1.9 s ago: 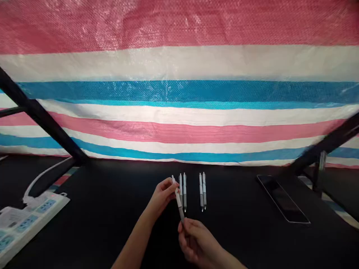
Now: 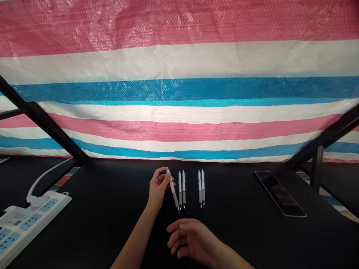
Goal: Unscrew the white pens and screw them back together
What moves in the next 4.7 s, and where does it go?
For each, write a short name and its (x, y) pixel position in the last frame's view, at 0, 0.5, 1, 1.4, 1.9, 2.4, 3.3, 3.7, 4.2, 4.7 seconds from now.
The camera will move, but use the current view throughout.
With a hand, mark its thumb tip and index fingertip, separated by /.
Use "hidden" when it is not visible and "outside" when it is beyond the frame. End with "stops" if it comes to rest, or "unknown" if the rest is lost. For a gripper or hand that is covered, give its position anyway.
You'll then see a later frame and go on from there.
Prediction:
white pen with grey grip: (173, 191) (178, 184) stops
white pen with grey grip: (200, 188) (200, 188) (200, 188) (200, 180) (198, 182) (201, 189) (180, 200) (181, 199) (177, 199) (177, 199)
left hand: (170, 174)/(168, 169) (171, 175)/(171, 172) (171, 176)/(172, 174) (170, 175)/(171, 175) (168, 176)/(170, 175) (169, 174)/(169, 174) (178, 184)/(180, 184) (177, 183)/(179, 183) (176, 181)/(178, 180) (176, 181)/(177, 180)
right hand: (180, 225)/(169, 231) (180, 227)/(174, 227) (200, 211)/(188, 199) (197, 205)/(188, 200) (195, 205)/(189, 204) (205, 198)/(201, 196) (180, 221)/(179, 235) (178, 223)/(181, 233) (182, 216)/(178, 224) (181, 220)/(178, 223)

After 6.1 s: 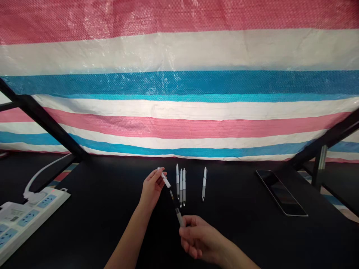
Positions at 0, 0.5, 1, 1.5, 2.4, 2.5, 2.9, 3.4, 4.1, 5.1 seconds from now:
white pen with grey grip: (173, 198) (179, 202) (177, 200) (177, 200) (180, 201) (180, 201) (178, 202) (179, 201) (177, 197) (170, 191)
left hand: (162, 170)/(163, 168) (179, 182)/(178, 185) (175, 178)/(175, 180) (176, 178)/(176, 180) (175, 180)/(176, 181) (175, 179)/(176, 180) (173, 181)/(173, 181) (175, 179)/(176, 180) (175, 176)/(172, 172) (169, 173)/(167, 166)
right hand: (178, 230)/(184, 230) (179, 221)/(184, 226) (182, 215)/(186, 224) (181, 214)/(178, 222) (186, 210)/(176, 218) (187, 206)/(176, 213) (185, 212)/(174, 221) (184, 211)/(176, 222) (186, 209)/(175, 211) (182, 222)/(173, 227)

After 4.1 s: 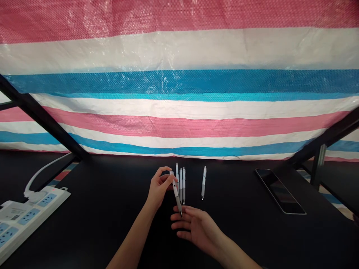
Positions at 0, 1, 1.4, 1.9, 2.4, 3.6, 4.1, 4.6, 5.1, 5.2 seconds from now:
white pen with grey grip: (177, 194) (169, 188) (171, 185) (179, 190) stops
white pen with grey grip: (204, 183) (204, 183) (204, 183) (204, 182) (180, 194) (175, 203) (175, 204) (176, 205) (171, 201) (171, 201)
left hand: (174, 175)/(172, 170) (169, 172)/(167, 165) (170, 172)/(167, 164) (177, 177)/(175, 170) (176, 178)/(178, 178) (176, 181)/(171, 183) (177, 182)/(171, 184) (176, 180)/(171, 183) (164, 169)/(162, 173) (165, 170)/(164, 173)
right hand: (185, 208)/(175, 209) (181, 220)/(172, 225) (182, 217)/(177, 219) (200, 190)/(208, 197) (184, 206)/(190, 218) (179, 216)/(173, 224) (179, 218)/(174, 226) (177, 225)/(173, 231) (175, 240)/(179, 233) (175, 239)/(180, 233)

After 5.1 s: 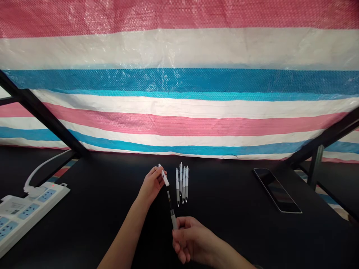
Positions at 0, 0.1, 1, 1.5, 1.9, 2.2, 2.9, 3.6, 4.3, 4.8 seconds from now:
white pen with grey grip: (169, 198) (170, 198) (176, 201) (175, 198) (176, 198) (177, 198) (177, 196) (178, 195) (176, 194) (174, 193)
left hand: (163, 167)/(161, 171) (164, 168)/(163, 171) (177, 179)/(173, 181) (175, 177)/(171, 180) (175, 178)/(171, 180) (175, 178)/(171, 180) (176, 177)/(174, 178) (175, 176)/(175, 177) (175, 174)/(173, 171) (173, 173)/(172, 168)
right hand: (172, 236)/(177, 229) (173, 234)/(178, 229) (178, 212)/(171, 220) (177, 213)/(176, 218) (177, 213)/(178, 219) (180, 208)/(174, 215) (180, 207)/(175, 211) (182, 206)/(171, 211) (184, 203)/(173, 206) (184, 204)/(173, 207)

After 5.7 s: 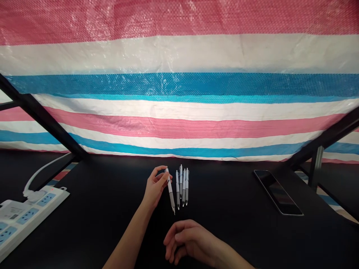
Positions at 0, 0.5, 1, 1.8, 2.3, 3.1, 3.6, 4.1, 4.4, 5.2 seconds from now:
white pen with grey grip: (181, 182) (181, 182) (183, 183) (189, 186) (189, 193) (189, 193) (188, 191) stops
white pen with grey grip: (184, 187) (184, 187) (186, 188) (192, 188) (193, 194) (193, 195) (193, 192) stops
white pen with grey grip: (187, 186) (187, 186) (189, 187) (196, 187) (197, 194) (197, 195) (196, 193) stops
white pen with grey grip: (178, 189) (178, 189) (179, 190) (185, 190) (186, 194) (185, 194) (186, 191) stops
white pen with grey grip: (171, 191) (168, 186) (177, 186) (183, 189) (183, 191) (182, 193) stops
left hand: (169, 173)/(167, 168) (169, 174)/(164, 166) (177, 181)/(177, 178) (182, 188)/(183, 185) (179, 188)/(181, 185) (174, 182)/(176, 180) stops
right hand: (176, 241)/(167, 245) (176, 240)/(167, 243) (176, 234)/(170, 234) (182, 214)/(182, 190) (188, 206)/(187, 190) (192, 217)/(190, 192) (189, 216)/(188, 197) (200, 200)/(196, 191) (204, 197)/(198, 192) (192, 213)/(178, 207)

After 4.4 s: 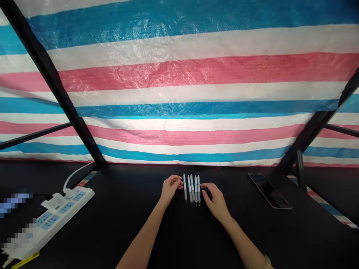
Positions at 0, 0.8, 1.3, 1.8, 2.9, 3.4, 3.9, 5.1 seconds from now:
white pen with grey grip: (185, 189) (186, 186) (186, 190) (184, 199) (188, 202) stops
left hand: (181, 179)/(182, 179) (181, 179)/(181, 179) (178, 179)/(175, 176) (188, 187)/(185, 184) (189, 190)/(189, 189) (188, 188)/(189, 187) (187, 186)/(188, 186) (187, 183)/(187, 183)
right hand: (204, 190)/(200, 186) (196, 202)/(185, 197) (188, 207)/(184, 209) (183, 226)/(180, 230) (187, 215)/(186, 224) (189, 211)/(184, 216) (190, 209)/(185, 218) (188, 216)/(190, 223)

